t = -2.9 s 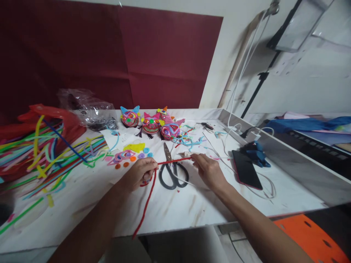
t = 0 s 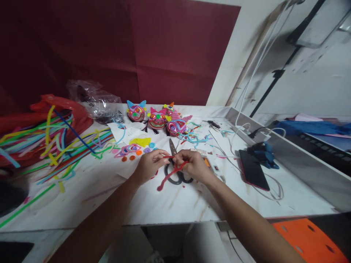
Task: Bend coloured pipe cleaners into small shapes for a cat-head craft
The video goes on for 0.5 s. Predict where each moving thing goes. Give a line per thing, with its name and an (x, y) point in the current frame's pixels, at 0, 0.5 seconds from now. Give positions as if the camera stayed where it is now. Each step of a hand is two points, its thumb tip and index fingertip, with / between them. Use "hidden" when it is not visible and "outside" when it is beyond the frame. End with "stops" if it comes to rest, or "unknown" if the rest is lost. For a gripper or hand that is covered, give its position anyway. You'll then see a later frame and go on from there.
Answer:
left hand: (169, 160)/(168, 158) (167, 161)/(165, 166)
right hand: (175, 159)/(177, 164) (182, 164)/(182, 167)

